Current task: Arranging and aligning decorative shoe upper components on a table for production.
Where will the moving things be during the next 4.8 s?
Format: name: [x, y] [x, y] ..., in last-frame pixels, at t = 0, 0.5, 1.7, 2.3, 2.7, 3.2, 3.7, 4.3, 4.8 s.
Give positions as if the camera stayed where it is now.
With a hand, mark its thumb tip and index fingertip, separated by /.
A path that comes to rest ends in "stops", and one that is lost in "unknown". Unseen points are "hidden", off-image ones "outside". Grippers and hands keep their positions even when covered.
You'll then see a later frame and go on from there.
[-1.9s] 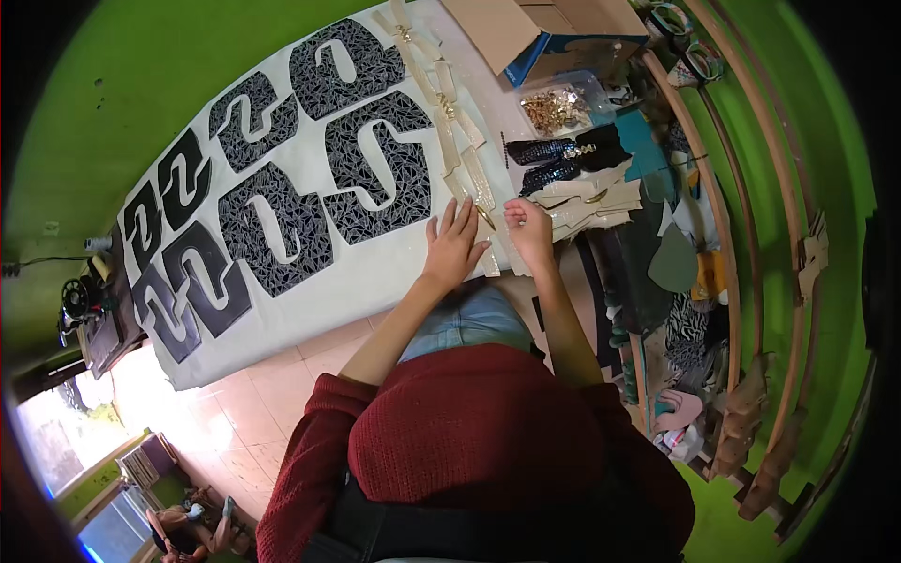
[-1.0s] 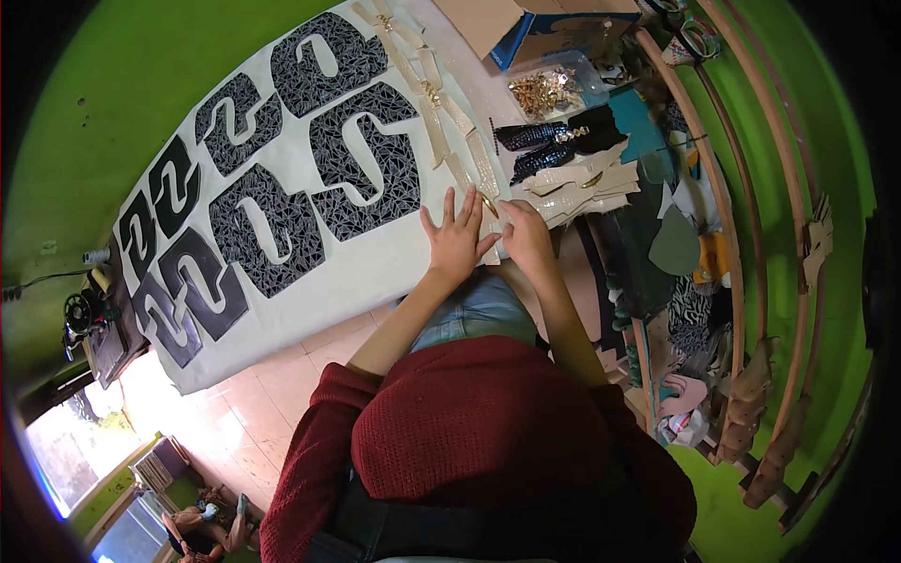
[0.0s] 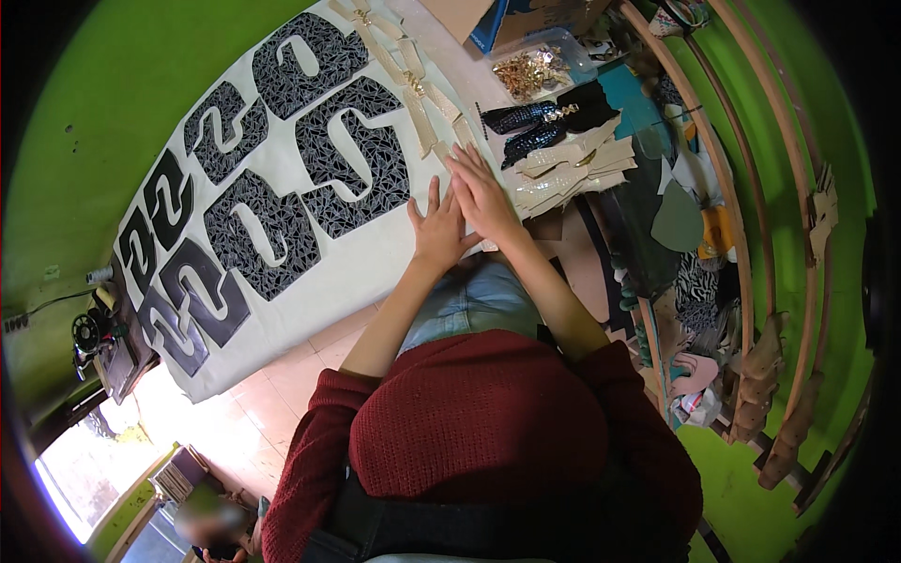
black sequined shoe strap with gold ornament: [560, 113] [560, 113] [560, 113] [557, 115] [553, 116] [556, 113] [556, 111] [507, 176] [396, 246]
left hand: [482, 239]/[462, 182] [487, 238]/[465, 179] [481, 214]/[483, 197] [527, 163]/[529, 130] [538, 146]/[529, 106] [540, 139]/[535, 97] [536, 138]/[513, 105] [492, 214]/[475, 204] [387, 273]/[370, 266]
right hand: [458, 178]/[449, 155] [448, 171]/[456, 134] [573, 176]/[575, 161] [565, 132]/[553, 95] [564, 131]/[546, 100] [560, 126]/[549, 93] [563, 123]/[554, 93] [517, 187]/[501, 156] [434, 239]/[401, 217]

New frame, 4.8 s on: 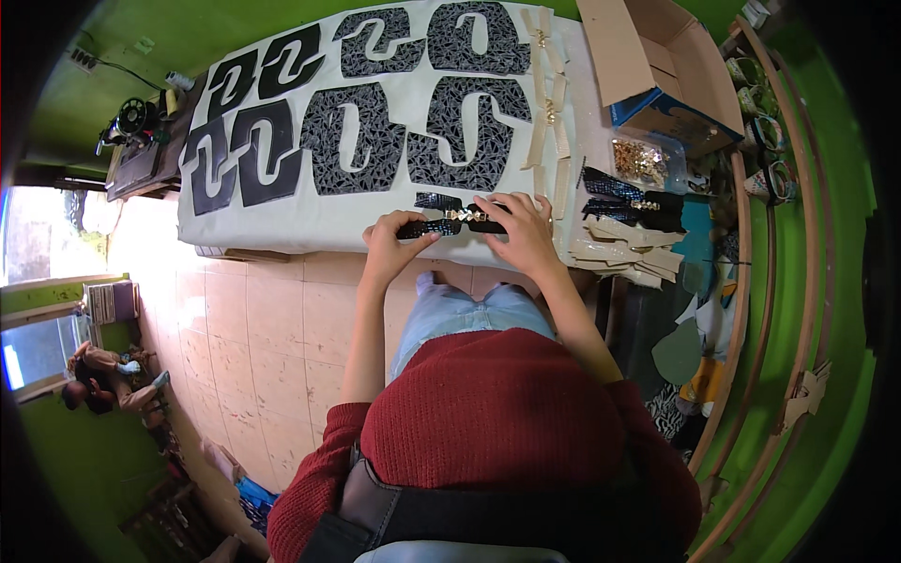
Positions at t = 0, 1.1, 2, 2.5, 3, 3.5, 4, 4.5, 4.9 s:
left hand: [436, 236]/[425, 222] [429, 230]/[435, 205] [435, 231]/[438, 210] [440, 230]/[444, 203] [455, 235]/[465, 209] [457, 234]/[464, 208] [456, 234]/[464, 209] [446, 223]/[463, 204] [449, 218]/[461, 200]
right hand: [491, 235]/[479, 199] [493, 235]/[491, 216] [500, 237]/[496, 216] [504, 238]/[501, 219] [507, 238]/[501, 220] [470, 234]/[486, 207] [463, 235]/[484, 208] [496, 224]/[500, 199] [500, 219]/[501, 208]

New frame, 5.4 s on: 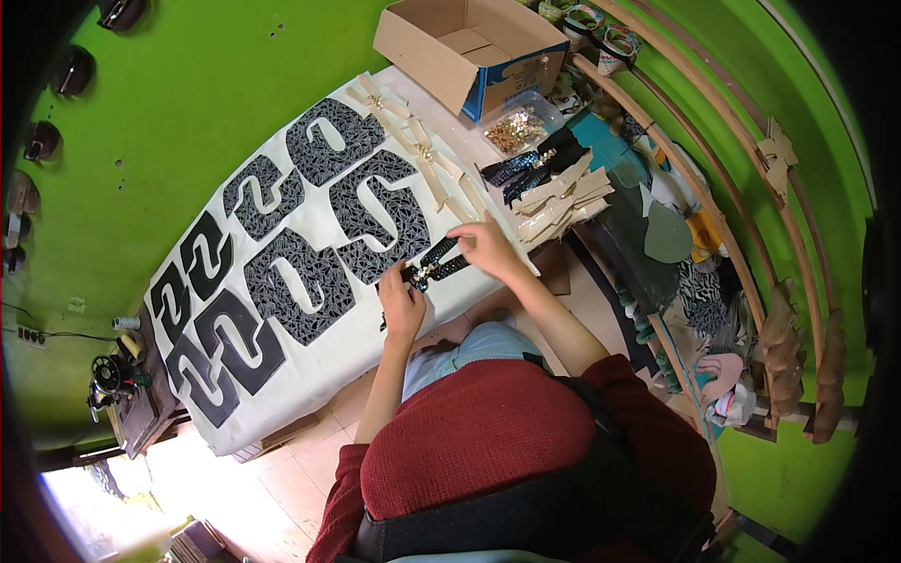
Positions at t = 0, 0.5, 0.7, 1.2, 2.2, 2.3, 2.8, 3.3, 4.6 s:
black sequined shoe strap with gold ornament: [543, 158] [539, 165] [535, 166] [533, 150] [460, 295] [450, 298] [367, 341] stops
left hand: [412, 287]/[403, 262] [480, 236]/[475, 212] [511, 213]/[510, 192] [539, 205]/[526, 189] [441, 321]/[430, 312] [429, 321]/[417, 310] [360, 345]/[349, 338] [352, 346]/[343, 339] [384, 356]/[367, 324]
right hand: [462, 239]/[450, 235] [549, 178]/[537, 159] [547, 173]/[535, 157] [544, 161]/[536, 143] [474, 301]/[452, 282] [465, 305]/[441, 286] [385, 344]/[364, 327] [390, 346]/[372, 316] [401, 332]/[390, 320]

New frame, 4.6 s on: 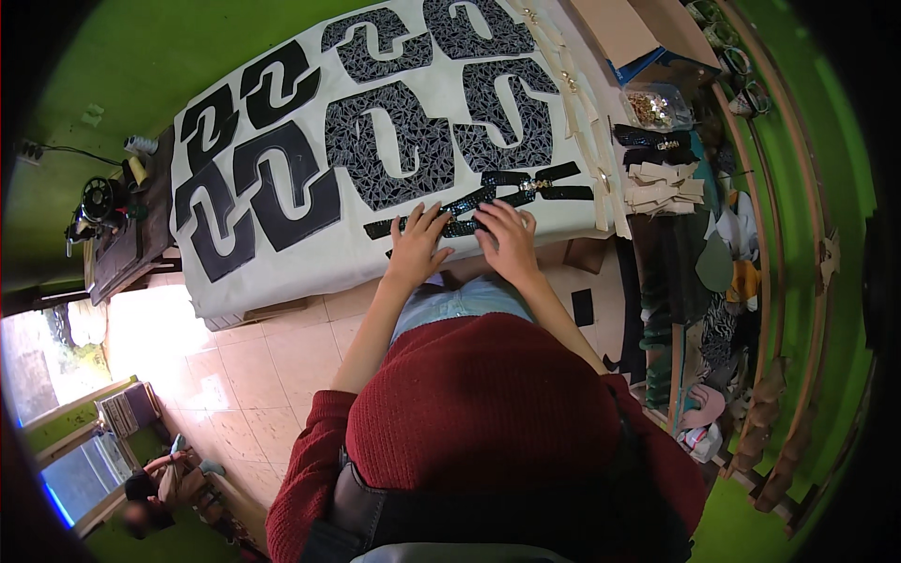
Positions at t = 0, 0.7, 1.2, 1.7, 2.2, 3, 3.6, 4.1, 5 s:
black sequined shoe strap with gold ornament: [439, 225] [422, 227] [395, 213] [389, 174] [417, 207] [445, 212] stops
left hand: [450, 254]/[447, 214] [437, 239]/[421, 206] [408, 228]/[394, 196] [409, 173]/[395, 166] [408, 194]/[411, 195] [432, 220]/[435, 215] [418, 241]/[423, 240] [427, 246]/[429, 225] [421, 247]/[426, 225]
right hand: [480, 235]/[475, 218] [506, 218]/[507, 192] [509, 220]/[509, 196] [510, 219]/[509, 194] [471, 228]/[469, 218] [505, 214]/[506, 204] [503, 214]/[505, 203] [503, 213]/[503, 202] [501, 232]/[502, 222]

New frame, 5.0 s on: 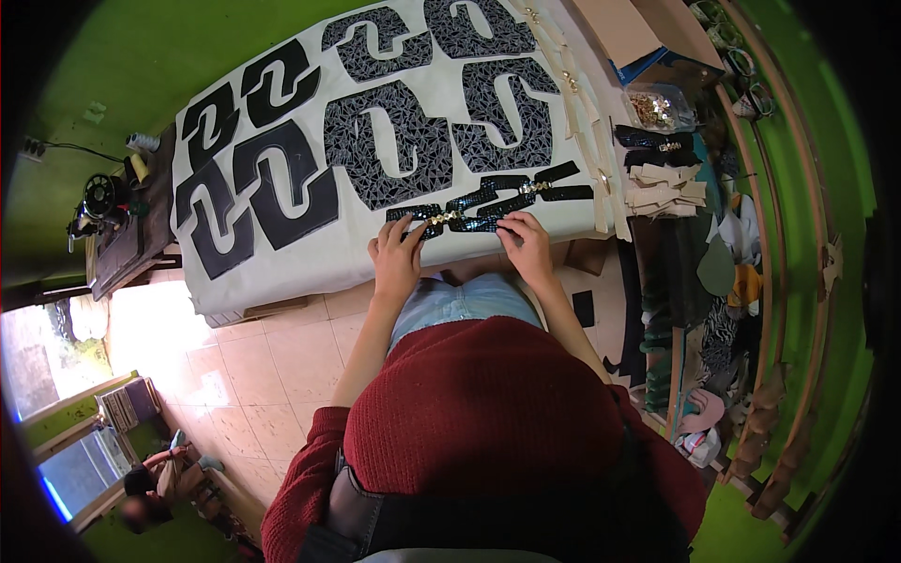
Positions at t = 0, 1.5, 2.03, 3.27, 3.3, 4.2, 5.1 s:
black sequined shoe strap with gold ornament: [442, 218] [440, 218] [410, 223] [433, 218] stops
left hand: [419, 247]/[424, 224] [416, 245]/[415, 226] [387, 251]/[392, 232] [408, 246]/[413, 229] [408, 246]/[413, 229] [412, 244]/[411, 224] [433, 243]/[431, 213]
right hand: [499, 232]/[500, 222] [502, 231]/[499, 224] [473, 230]/[471, 223] [499, 232]/[496, 225] [498, 232]/[496, 225] [489, 218]/[486, 207] [449, 233]/[446, 209]

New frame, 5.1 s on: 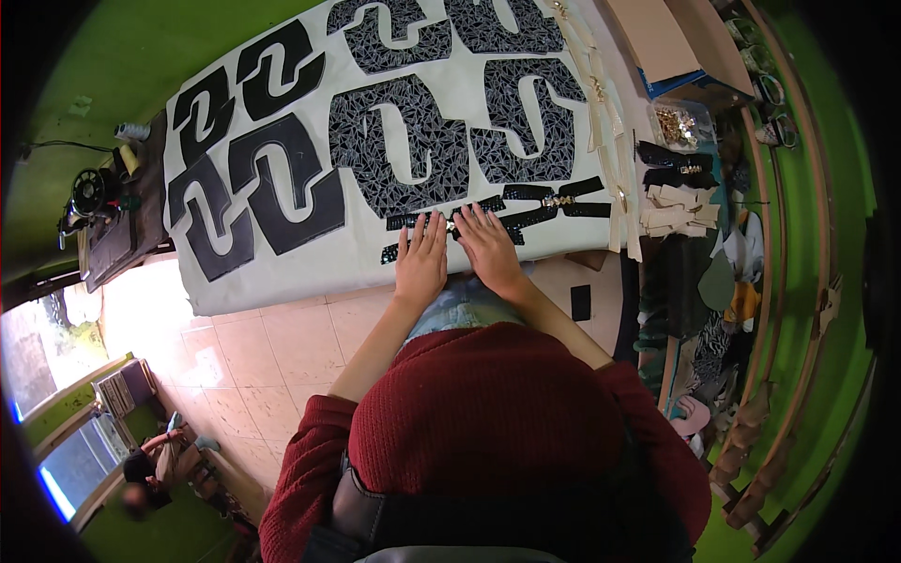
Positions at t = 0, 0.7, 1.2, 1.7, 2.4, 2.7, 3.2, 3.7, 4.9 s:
black sequined shoe strap with gold ornament: [446, 227] [449, 221] [446, 217] [439, 222] [428, 221] stops
black shoe strap with gold chain ornament: [686, 167] [686, 167] [686, 167] [686, 167] [681, 168] [684, 170] [705, 174] [707, 158] [416, 262]
left hand: [442, 250]/[441, 219] [442, 244]/[439, 211] [425, 234]/[433, 213] [480, 232]/[490, 217] [636, 220]/[651, 212] [645, 194]/[657, 183] [687, 177]/[688, 134] [684, 160]/[680, 133] [404, 263]/[401, 239]
right hand: [459, 241]/[457, 216] [464, 237]/[466, 204] [472, 229]/[467, 213] [610, 223]/[605, 213] [678, 179]/[683, 153] [674, 181]/[676, 153] [697, 175]/[699, 155] [695, 165]/[704, 141] [437, 260]/[436, 217]

